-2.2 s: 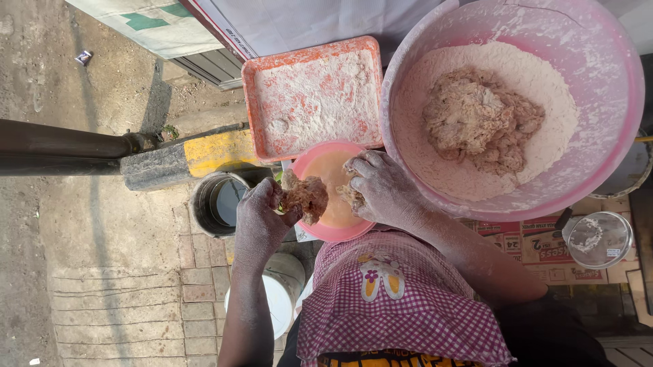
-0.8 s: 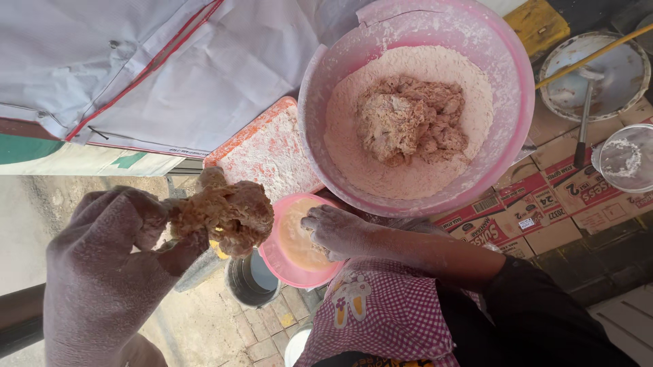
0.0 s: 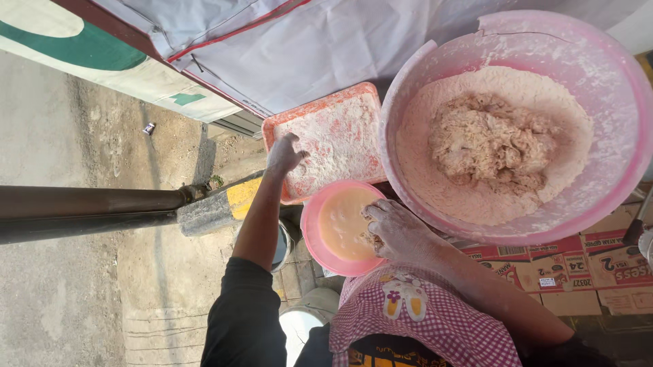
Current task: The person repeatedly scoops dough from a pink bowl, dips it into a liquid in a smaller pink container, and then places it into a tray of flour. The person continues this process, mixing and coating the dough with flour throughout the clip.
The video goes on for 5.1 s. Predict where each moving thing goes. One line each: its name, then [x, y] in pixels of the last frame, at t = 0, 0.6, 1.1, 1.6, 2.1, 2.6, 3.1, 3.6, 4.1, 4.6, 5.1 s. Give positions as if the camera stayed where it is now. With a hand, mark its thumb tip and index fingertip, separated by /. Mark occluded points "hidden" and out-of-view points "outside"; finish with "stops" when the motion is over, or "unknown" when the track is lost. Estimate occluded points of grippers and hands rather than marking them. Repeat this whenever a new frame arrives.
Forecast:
orange plastic tray: [326, 143] [326, 143] [326, 143] [326, 143] [326, 143] [326, 143] [333, 135] [343, 134] [340, 133] [342, 132] [326, 132]
small floury dough lump: hidden [338, 130] [373, 120] [370, 127] [336, 128] [300, 144] [287, 158] hidden hidden hidden hidden
left hand: [312, 153]/[299, 135] [342, 134]/[338, 124] [370, 128]/[376, 122] [366, 134]/[373, 127] [328, 117]/[334, 115] [308, 146]/[302, 147] [285, 141]/[293, 147] [305, 168]/[304, 164] [300, 148]/[299, 146] [290, 157]/[275, 162] [273, 152]/[270, 154]
right hand: [378, 245]/[374, 235] [371, 246]/[369, 234] [372, 243]/[369, 229] [358, 256]/[355, 240] [400, 251]/[406, 219] [563, 185]/[596, 166] [519, 199]/[542, 191] [528, 198]/[545, 193] [531, 198]/[547, 194] [531, 195]/[545, 191] [523, 195]/[542, 189]

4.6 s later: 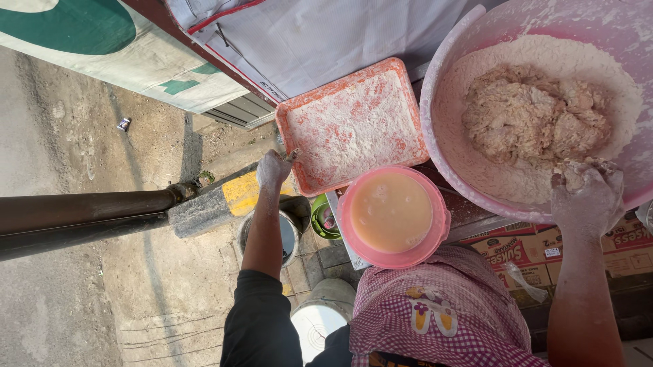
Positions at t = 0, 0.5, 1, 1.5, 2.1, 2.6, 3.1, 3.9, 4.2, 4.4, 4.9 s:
orange plastic tray: [352, 126] [341, 128] [270, 129] [204, 193] [524, 105] outside [400, 91] [289, 155] [337, 136] [332, 140] [330, 138]
left hand: [298, 155]/[281, 161] [284, 152]/[280, 154] [195, 141]/[190, 148] [144, 261]/[140, 261] [428, 192]/[409, 197] [622, 205]/[643, 192] [309, 174]/[295, 163] [242, 188]/[236, 191] [290, 178]/[276, 179] [280, 150]/[267, 154] [333, 137]/[336, 109]
right hand: [559, 183]/[574, 178] [552, 184]/[572, 176] [530, 171]/[551, 159] [535, 176]/[554, 158] [519, 65]/[528, 34] [587, 60]/[577, 42] [569, 139]/[580, 116] [586, 165]/[607, 160] [585, 173]/[607, 165] [585, 172]/[605, 167] [576, 168]/[596, 163]

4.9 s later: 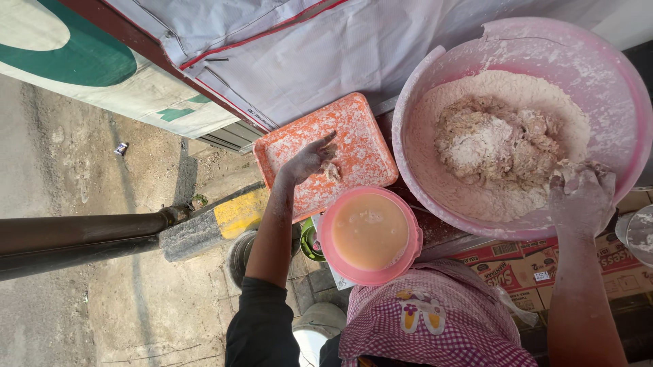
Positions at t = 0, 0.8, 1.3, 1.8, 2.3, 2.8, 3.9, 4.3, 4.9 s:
left hand: [329, 157]/[331, 131] [410, 113]/[426, 97] [417, 132]/[440, 85] [353, 139]/[366, 105] [292, 164]/[303, 144] [249, 190]/[258, 172] [319, 182]/[304, 168] [339, 145]/[332, 140] [319, 147]/[303, 138]
right hand: [558, 185]/[575, 180] [443, 153]/[460, 108] [457, 144]/[483, 107] [424, 116]/[432, 75] [321, 178]/[305, 156] [323, 150]/[307, 131] [331, 143]/[314, 122] [350, 135]/[341, 109] [370, 145]/[363, 129]

